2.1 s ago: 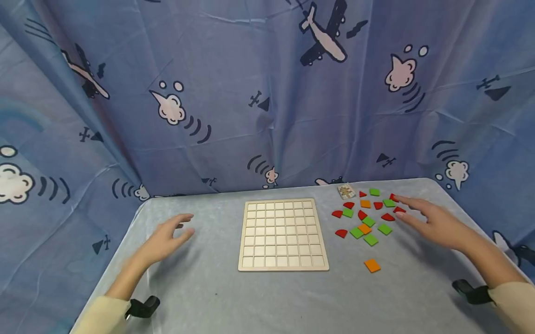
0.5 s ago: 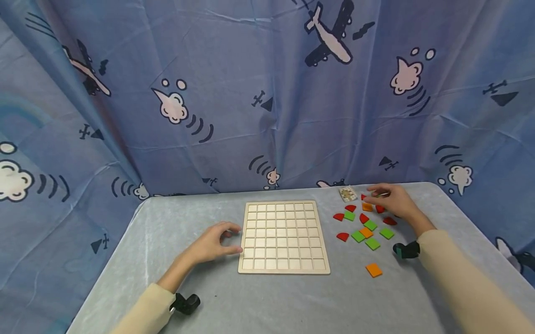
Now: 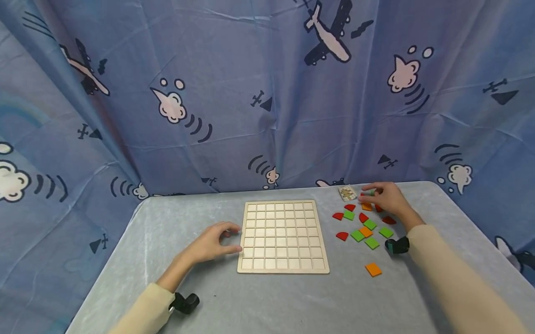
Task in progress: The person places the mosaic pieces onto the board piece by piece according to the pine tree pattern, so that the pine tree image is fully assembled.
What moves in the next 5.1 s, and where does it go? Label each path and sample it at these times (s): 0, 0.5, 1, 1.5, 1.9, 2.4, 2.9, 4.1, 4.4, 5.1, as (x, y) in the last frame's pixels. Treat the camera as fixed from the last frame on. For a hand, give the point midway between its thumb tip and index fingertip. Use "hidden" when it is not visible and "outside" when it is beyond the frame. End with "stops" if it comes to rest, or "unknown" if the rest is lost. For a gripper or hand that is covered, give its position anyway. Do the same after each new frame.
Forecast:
small red triangle tile: (363, 196) (363, 196) (363, 197) (364, 196) (369, 190) (373, 189) (369, 193) (322, 208) (309, 210) (286, 209)
right hand: (369, 194) (369, 196) (369, 197) (370, 196) (375, 192) (378, 191) (374, 194) (331, 205) (319, 207) (295, 204)

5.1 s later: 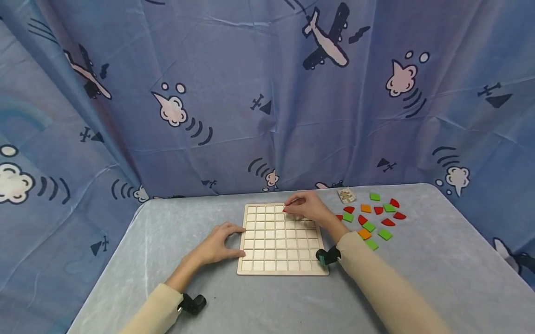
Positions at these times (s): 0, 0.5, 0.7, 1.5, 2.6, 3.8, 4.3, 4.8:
right hand: (295, 206) (290, 206) (289, 206) (287, 207) (287, 208) (339, 203) (354, 211) (347, 216)

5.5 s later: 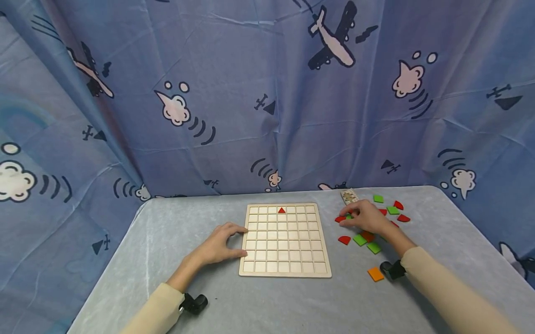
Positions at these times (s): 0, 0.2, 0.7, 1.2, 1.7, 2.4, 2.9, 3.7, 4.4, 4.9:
red quarter-circle tile: (340, 219) (340, 219) (342, 218) (339, 215) (334, 215) (311, 213) (298, 213) (278, 216) (273, 218) (272, 218)
right hand: (348, 220) (348, 220) (350, 219) (347, 217) (342, 218) (319, 213) (307, 211) (288, 214) (282, 214) (282, 215)

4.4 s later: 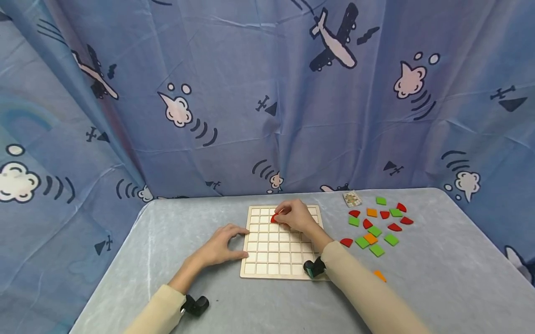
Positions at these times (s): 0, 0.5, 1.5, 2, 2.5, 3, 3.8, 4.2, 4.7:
right hand: (284, 216) (284, 217) (284, 217) (284, 217) (278, 219) (279, 220) (304, 209) (325, 208) (350, 209)

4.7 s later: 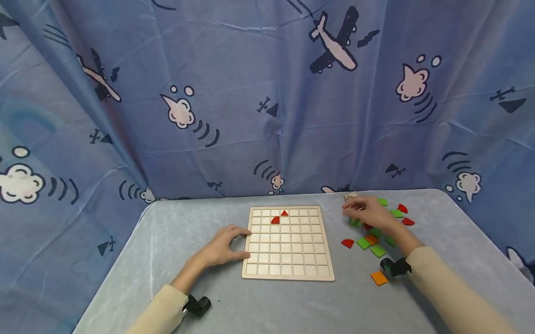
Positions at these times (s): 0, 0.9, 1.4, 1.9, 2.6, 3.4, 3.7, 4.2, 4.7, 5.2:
red quarter-circle tile: hidden (354, 213) (354, 213) (355, 212) (351, 209) (323, 210) (312, 213) (298, 216) (295, 219) (294, 219)
right hand: (351, 210) (361, 212) (361, 214) (362, 210) (357, 206) (329, 206) (318, 208) (306, 214) (303, 217) (302, 217)

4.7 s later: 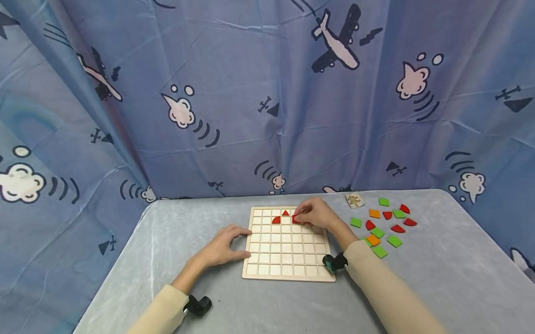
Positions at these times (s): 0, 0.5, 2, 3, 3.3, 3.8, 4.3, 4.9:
right hand: (304, 217) (303, 217) (305, 215) (356, 211) (362, 214) (362, 221) (361, 222) (361, 218)

